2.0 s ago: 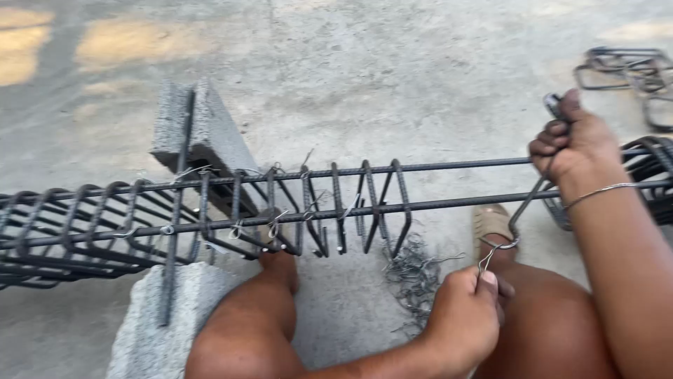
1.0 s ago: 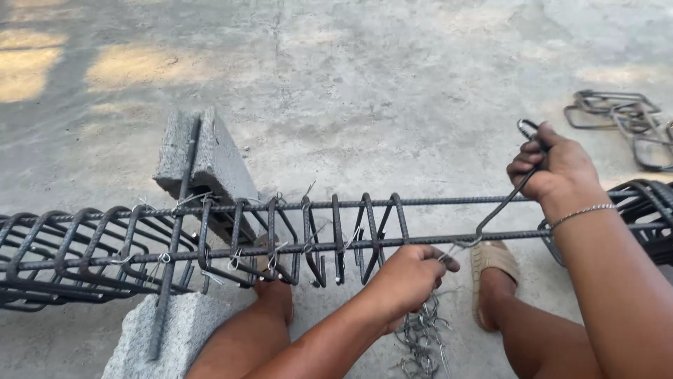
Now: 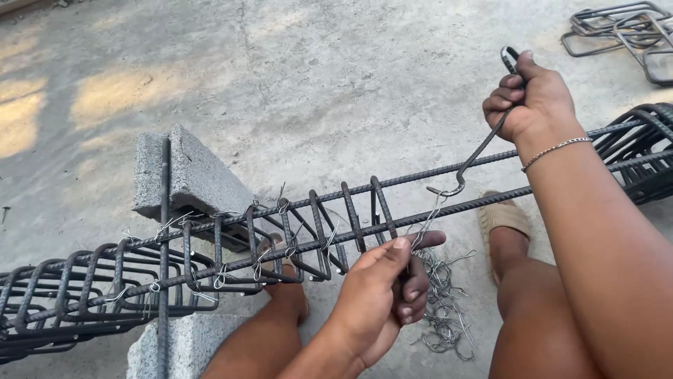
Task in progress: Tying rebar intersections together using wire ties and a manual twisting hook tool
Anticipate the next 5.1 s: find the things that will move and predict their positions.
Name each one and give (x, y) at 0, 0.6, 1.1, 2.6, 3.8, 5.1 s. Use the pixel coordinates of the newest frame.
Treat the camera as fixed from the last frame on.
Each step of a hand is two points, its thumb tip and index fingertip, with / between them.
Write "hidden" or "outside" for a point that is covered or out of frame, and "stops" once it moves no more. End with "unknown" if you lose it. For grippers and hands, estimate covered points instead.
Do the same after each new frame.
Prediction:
metal twisting hook tool: (495, 128) (524, 127) (511, 138) (494, 153) (431, 216) (482, 234)
folded silver tie wire: (423, 230) (440, 239) (439, 259) (289, 184) (297, 232) (340, 212)
left hand: (403, 239)/(440, 239) (427, 261)/(454, 257) (435, 280)/(458, 280) (281, 212)/(308, 169) (283, 230)/(296, 224) (310, 200)/(359, 229)
right hand: (530, 50)/(521, 61) (587, 26)/(590, 32) (564, 11)/(570, 12) (545, 94)/(534, 98) (381, 230)/(374, 220) (381, 266)/(394, 255)

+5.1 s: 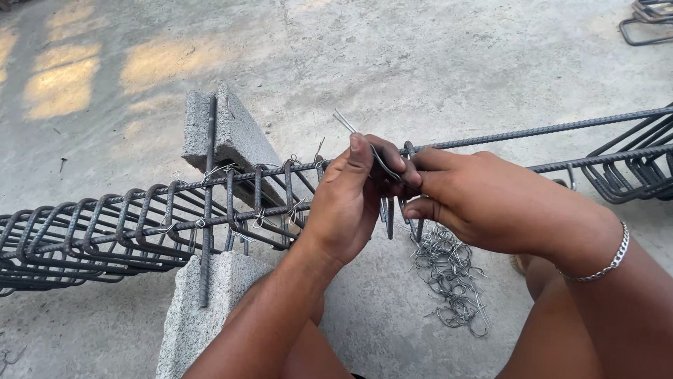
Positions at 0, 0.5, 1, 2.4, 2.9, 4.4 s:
metal twisting hook tool: (515, 185) (503, 181) hidden (486, 108) (501, 89) (504, 78)
folded silver tie wire: (376, 156) (391, 188) (393, 180) (319, 162) (331, 163) (356, 159)
left hand: (352, 135)/(395, 168) (391, 156)/(397, 189) (388, 165)/(398, 164) (311, 162)/(316, 161) (325, 169)/(332, 166) (342, 167)/(349, 159)
right hand: (411, 213)/(424, 206) (417, 251)/(409, 233) (444, 215)/(425, 214) (502, 37)/(492, 39) outside/(532, 3) outside

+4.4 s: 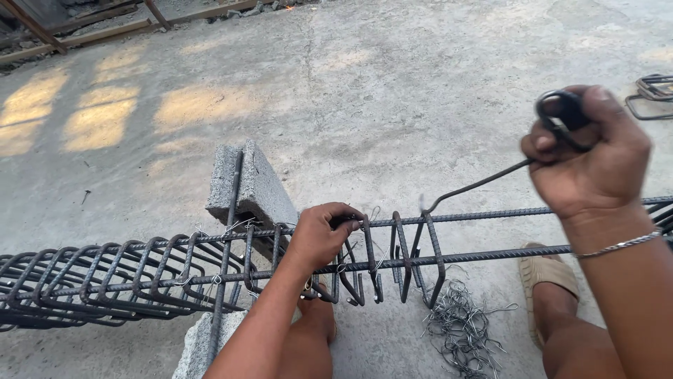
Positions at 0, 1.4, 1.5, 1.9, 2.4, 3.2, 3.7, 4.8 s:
metal twisting hook tool: (523, 164) (452, 169) (446, 166) (430, 172) (415, 192) (383, 272) (352, 300) (339, 296)
folded silver tie wire: (369, 219) (366, 216) (365, 217) (374, 215) (377, 214) (365, 223) (368, 232) (368, 234)
left hand: (355, 226)/(363, 219) (348, 238)/(359, 228) (350, 236)/(357, 226) (357, 231)/(361, 225) (363, 223)/(365, 219) (364, 211)/(363, 214) (369, 209)/(375, 211) (378, 222)/(387, 222)
right hand: (595, 93)/(576, 95) (497, 114)/(488, 112) (478, 122)/(473, 105) (476, 108)/(439, 110) (429, 143)/(406, 143) (363, 316)/(340, 309) outside/(324, 376) (304, 369)/(309, 362)

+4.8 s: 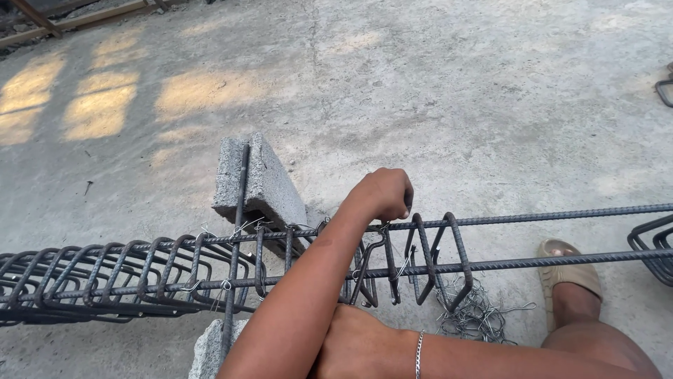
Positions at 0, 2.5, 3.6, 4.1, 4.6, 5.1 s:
metal twisting hook tool: (355, 293) (549, 244) (563, 230) (559, 225) (552, 229) (537, 244)
folded silver tie wire: (385, 228) (386, 208) stops
right hand: (319, 368)/(324, 360) (543, 259)/(524, 254) (558, 247)/(533, 226) (549, 244)/(527, 222) (547, 247)/(522, 222) (535, 262)/(514, 243)

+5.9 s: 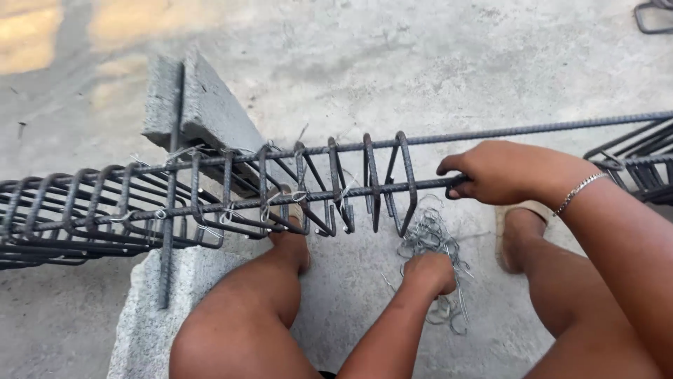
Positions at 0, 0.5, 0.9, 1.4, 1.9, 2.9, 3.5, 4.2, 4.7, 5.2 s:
metal twisting hook tool: (463, 181) (451, 182) (459, 176) (537, 172) (508, 137) (523, 172) (495, 173) (478, 159) (486, 172) (479, 175)
folded silver tie wire: hidden (452, 261) (487, 233) (407, 192) (420, 168) (458, 179) (440, 158) (405, 151) (395, 137) (394, 152)
left hand: (436, 283)/(436, 281) (453, 252)/(453, 251) (491, 219)/(499, 229) (378, 106)/(447, 123) (385, 126)/(400, 95) unknown
right hand: (455, 195)/(447, 176) (445, 196)/(436, 181) (455, 184)/(442, 170) (482, 190)/(456, 152) (456, 92)/(461, 94) (466, 109)/(453, 123) (462, 123)/(460, 115) (415, 162)/(402, 137) (415, 114)/(412, 130) (436, 151)/(415, 150)

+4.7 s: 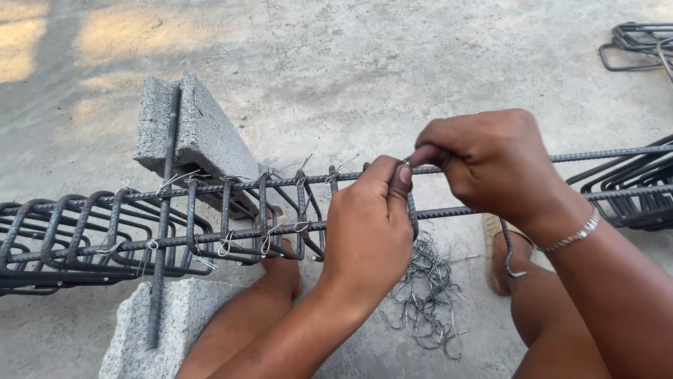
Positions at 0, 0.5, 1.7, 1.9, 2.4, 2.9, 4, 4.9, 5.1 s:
metal twisting hook tool: (497, 206) (487, 207) (495, 202) (486, 190) (491, 187) (494, 189) (486, 192) stops
folded silver tie wire: (406, 168) (402, 182) (425, 202) (485, 284) (490, 265) (502, 273) (505, 267) (511, 266) (513, 275)
left hand: (403, 171)/(407, 189) (396, 190)/(403, 207) (420, 205)/(425, 230) (497, 287)/(504, 290) (494, 271)/(502, 270) (503, 275)/(511, 274) (515, 278)/(527, 281) (516, 279)/(531, 284) (519, 283)/(531, 283)
right hand: (425, 146)/(422, 161) (444, 181)/(422, 180) (469, 166)/(454, 150) (484, 118)/(470, 108) (472, 114)/(462, 99) (463, 124)/(453, 111) (459, 130)/(452, 114) (450, 135)/(440, 121) (448, 135)/(439, 120)

